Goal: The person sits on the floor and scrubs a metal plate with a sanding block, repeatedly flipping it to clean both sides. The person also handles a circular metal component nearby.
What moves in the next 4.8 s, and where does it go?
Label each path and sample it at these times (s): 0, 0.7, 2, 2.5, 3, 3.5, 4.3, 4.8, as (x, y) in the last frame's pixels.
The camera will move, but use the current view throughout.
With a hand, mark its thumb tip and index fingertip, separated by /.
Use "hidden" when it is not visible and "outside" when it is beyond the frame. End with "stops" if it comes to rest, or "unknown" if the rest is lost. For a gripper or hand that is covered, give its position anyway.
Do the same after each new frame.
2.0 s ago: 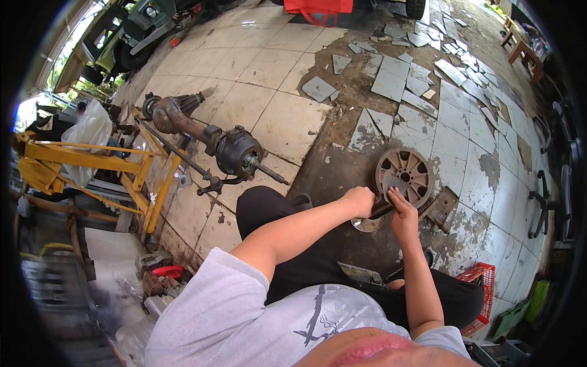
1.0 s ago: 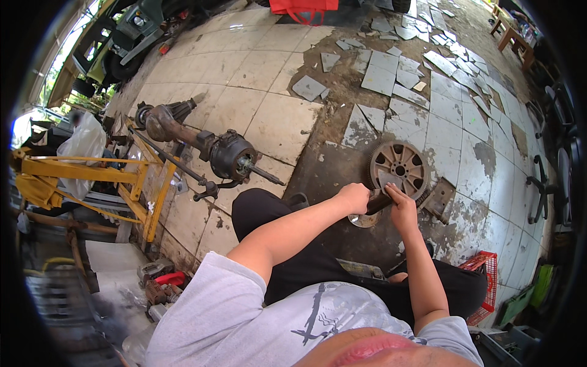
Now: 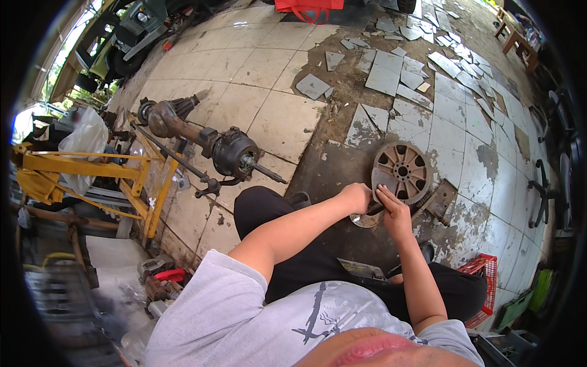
gray sandpaper sheet: (382, 182) (396, 180) (391, 182) (396, 181) (387, 182) (379, 181) (390, 181) (401, 183)

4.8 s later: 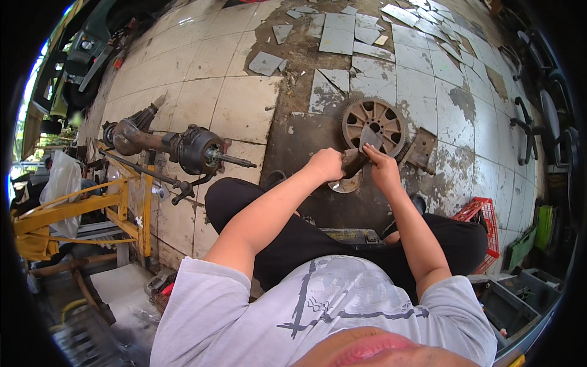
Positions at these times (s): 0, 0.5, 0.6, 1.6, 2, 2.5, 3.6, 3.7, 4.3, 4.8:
rusty metal bracket: (353, 161) (349, 168) (351, 162) (349, 164) (346, 170) (348, 163) (342, 174) (349, 166) (347, 166) (361, 159)
gray sandpaper sheet: (370, 139) (353, 140) (371, 140) (360, 135) (343, 143) (364, 139) (347, 147) (371, 144) (381, 186) (378, 200)
right hand: (371, 163)/(359, 148) (370, 160)/(357, 144) (373, 160)/(361, 144) (370, 161)/(356, 145) (367, 165)/(349, 150) (375, 165)/(362, 146) (364, 175)/(348, 156) (372, 168)/(360, 148) (392, 185)/(387, 176) (392, 170)/(399, 175)

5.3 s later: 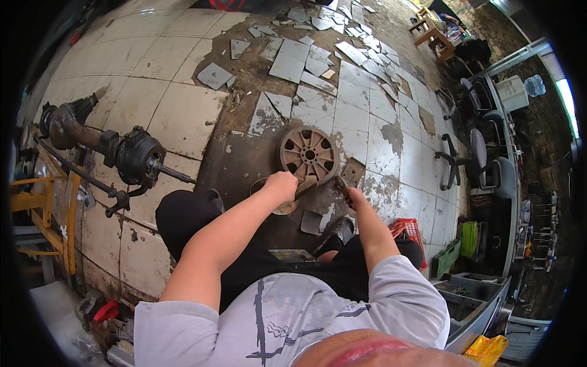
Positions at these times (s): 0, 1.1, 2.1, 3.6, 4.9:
wooden wire brush: (344, 188) (344, 168) (331, 180) (336, 169) (334, 164)
right hand: (344, 188)/(344, 191) (335, 196)/(339, 190) (331, 200)/(332, 193) (334, 193)/(333, 185) (330, 191)/(330, 179)

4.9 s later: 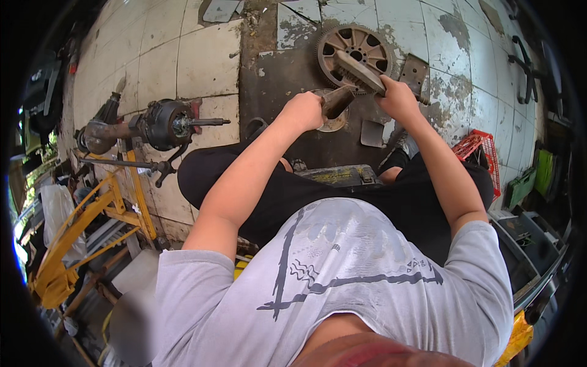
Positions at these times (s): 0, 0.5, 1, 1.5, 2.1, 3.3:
wooden wire brush: (360, 72) (359, 81) (375, 63) (350, 88) (368, 72) (390, 65)

